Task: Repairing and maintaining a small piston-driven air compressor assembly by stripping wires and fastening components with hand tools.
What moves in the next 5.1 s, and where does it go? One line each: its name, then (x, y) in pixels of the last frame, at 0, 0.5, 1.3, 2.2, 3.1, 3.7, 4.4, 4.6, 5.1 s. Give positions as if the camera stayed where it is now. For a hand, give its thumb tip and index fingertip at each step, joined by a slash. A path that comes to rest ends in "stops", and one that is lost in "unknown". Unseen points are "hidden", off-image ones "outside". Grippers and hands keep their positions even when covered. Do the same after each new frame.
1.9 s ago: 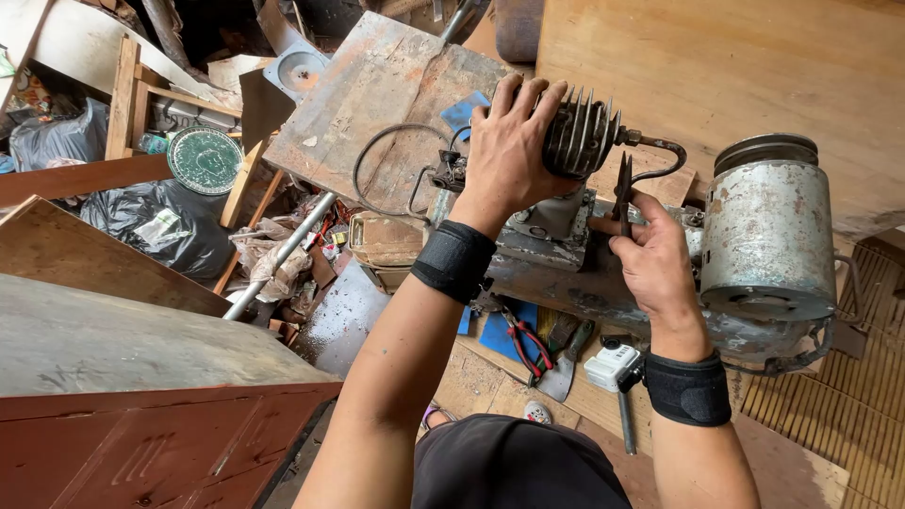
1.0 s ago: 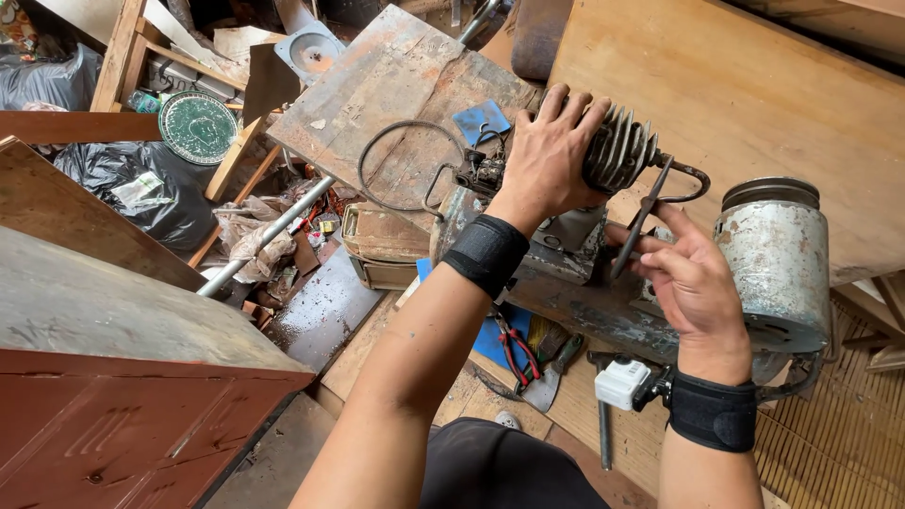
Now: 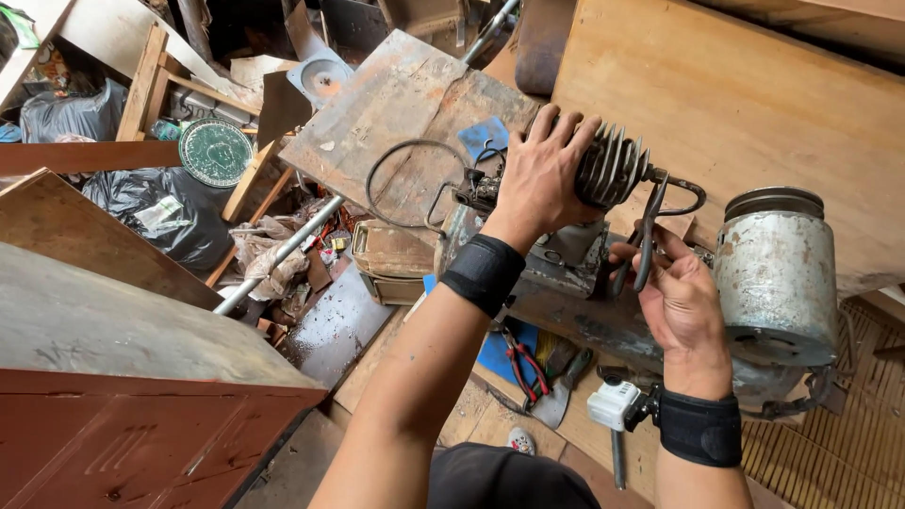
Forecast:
dark metal needle-nose pliers: (646, 230) (649, 219) (642, 211) (653, 192) (654, 200) (643, 208) (632, 203) (634, 196) (642, 196)
left hand: (598, 209)/(594, 115) (594, 214)/(595, 119) (594, 211)/(596, 116) (643, 214)/(595, 117) (638, 217)/(592, 109) (626, 213)/(584, 104) stops
right hand: (642, 258)/(635, 228) (658, 237)/(641, 232) (676, 219)/(639, 210) (655, 211)/(640, 205) (643, 234)/(630, 206) (656, 234)/(642, 227) (635, 237)/(630, 228) (637, 236)/(633, 226) (644, 230)/(629, 217)

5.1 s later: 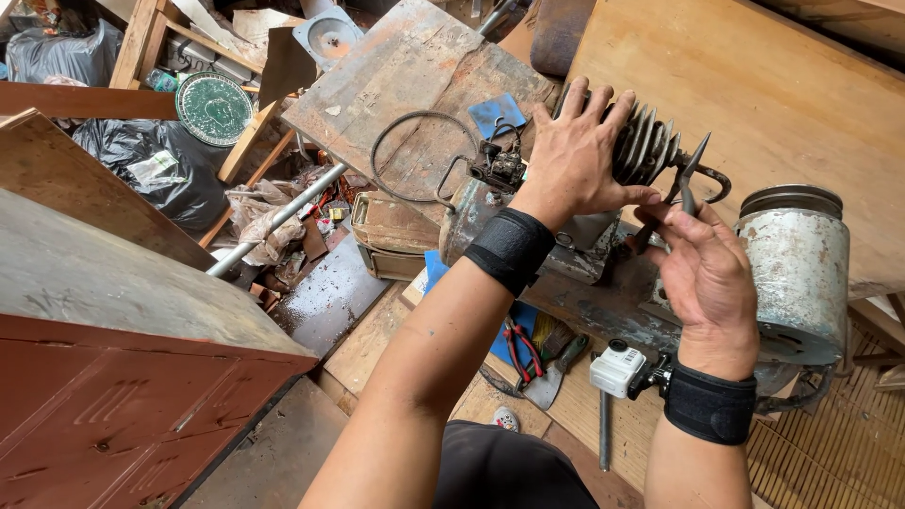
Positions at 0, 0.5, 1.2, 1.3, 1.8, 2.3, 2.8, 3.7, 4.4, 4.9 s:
dark metal needle-nose pliers: (682, 184) (676, 187) (673, 197) (672, 198) (673, 208) (665, 210) (665, 221) (677, 209) (686, 210) (667, 347)
left hand: (655, 206)/(624, 88) (664, 208)/(621, 88) (637, 214)/(626, 87) (635, 219)/(625, 88) (639, 213)/(623, 86) (631, 205)/(624, 84) (629, 206)/(622, 84) (625, 206)/(623, 88) (618, 191)/(633, 77) (613, 165)/(617, 87)
right hand: (679, 220)/(665, 205) (703, 200)/(680, 210) (665, 239)/(659, 236) (662, 245)/(658, 241) (666, 240)/(654, 229) (660, 248)/(648, 239) (676, 265)/(659, 255) (679, 241)/(663, 230) (653, 266)/(644, 254) (627, 371)/(626, 360)

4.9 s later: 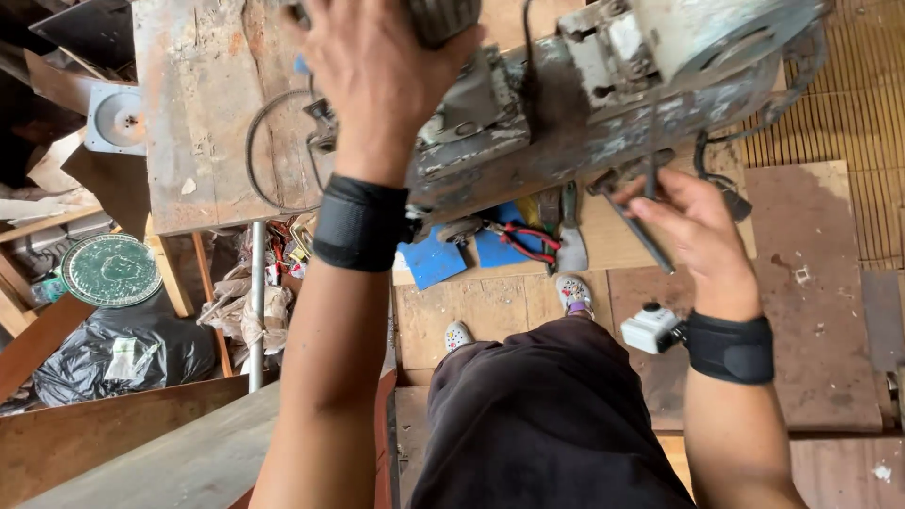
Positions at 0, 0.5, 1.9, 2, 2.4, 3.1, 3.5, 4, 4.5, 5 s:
dark metal needle-nose pliers: (651, 158) (610, 301) (599, 230) stops
red-handled pliers: (525, 239) (525, 239) (542, 226) (546, 225) (517, 237) stops
green-handled hand tool: (549, 208) (549, 208) (549, 208) (549, 208) (563, 249) (545, 242) stops
right hand: (631, 206)/(623, 197) (596, 328)/(601, 326) (522, 256)/(546, 235) (517, 254)/(547, 233) (533, 300)/(559, 287) (611, 331)/(629, 328) (626, 333)/(641, 329) (641, 323)/(655, 318) (633, 335)/(646, 329) (656, 328)/(671, 320)

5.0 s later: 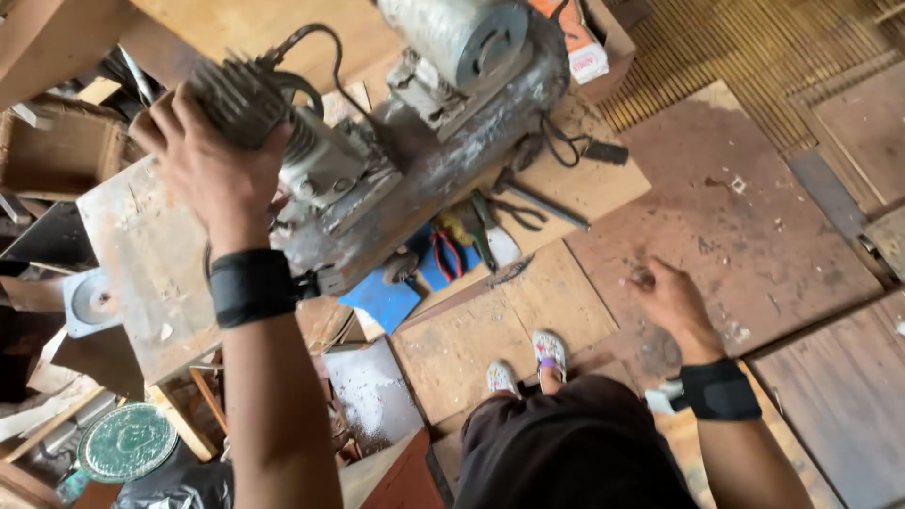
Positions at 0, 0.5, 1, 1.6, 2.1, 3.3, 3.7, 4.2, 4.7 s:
left hand: (281, 131)/(178, 86) (297, 137)/(189, 99) (304, 144)/(186, 99) (302, 151)/(187, 98) (287, 161)/(197, 121) (307, 159)/(231, 131) (296, 160)/(214, 132) (285, 157)/(203, 129) (284, 160)/(198, 130)
right hand: (622, 280)/(635, 266) (567, 274)/(580, 256) (514, 263)/(526, 242) (482, 234)/(486, 215) (216, 140)/(215, 109) unknown

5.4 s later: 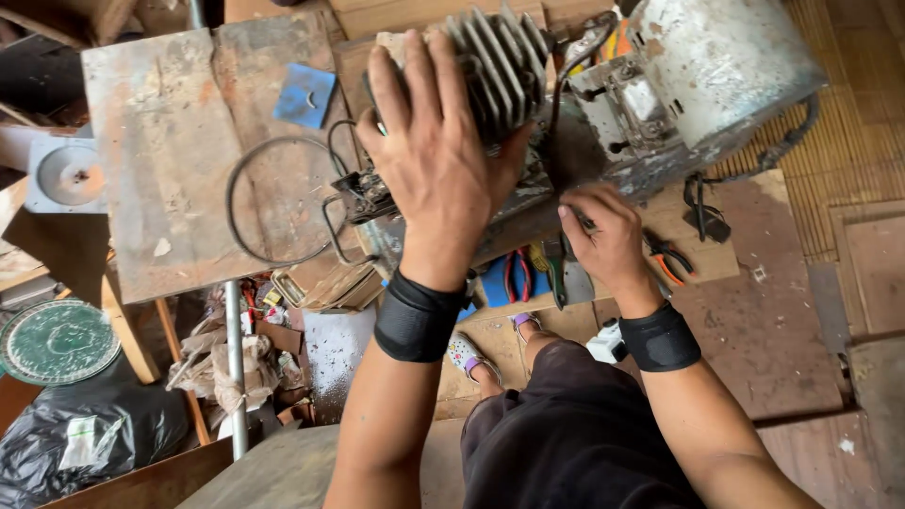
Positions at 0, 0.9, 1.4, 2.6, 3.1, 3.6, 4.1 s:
orange and black handled pliers: (665, 256) (649, 237) (659, 242) (579, 146) (575, 143) (564, 125) (568, 116)
left hand: (519, 121)/(429, 27) (511, 114)/(443, 35) (506, 118)/(432, 30) (517, 138)/(432, 62) (521, 144)/(435, 68) (514, 137)/(422, 55) (516, 136)/(424, 54)
right hand: (563, 205)/(566, 192) (649, 252)/(656, 256) (659, 247)/(648, 255) (576, 167)/(572, 163) (577, 148)/(571, 148) (564, 147)/(560, 142) (563, 131)/(550, 145)

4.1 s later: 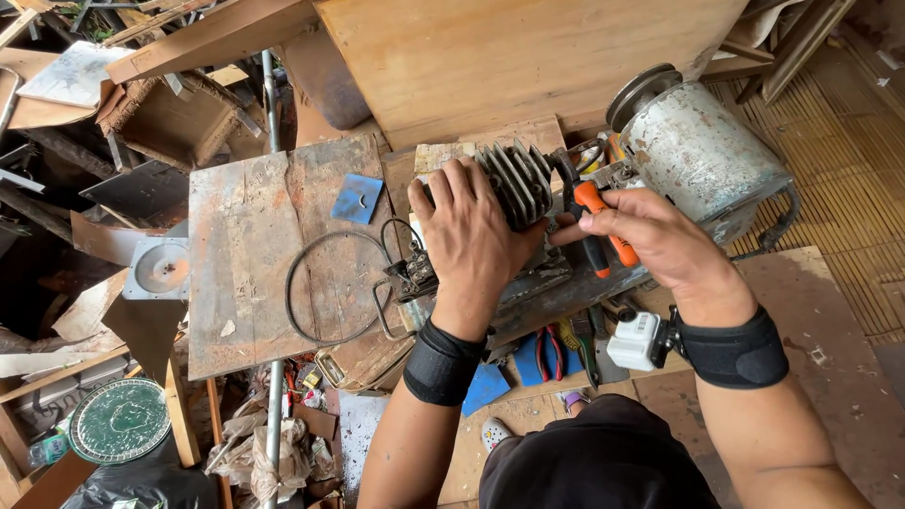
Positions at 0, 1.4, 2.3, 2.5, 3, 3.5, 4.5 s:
orange and black handled pliers: (588, 209) (573, 221) (578, 182) (579, 181) (581, 196) stops
left hand: (544, 226)/(468, 169) (539, 226)/(461, 172) (526, 206)/(450, 148) stops
right hand: (584, 221)/(575, 232) (573, 220)/(559, 223) (584, 219)/(569, 190) (581, 223)/(564, 191) (581, 235)/(563, 203) (584, 228)/(570, 209) (587, 212)/(570, 203)

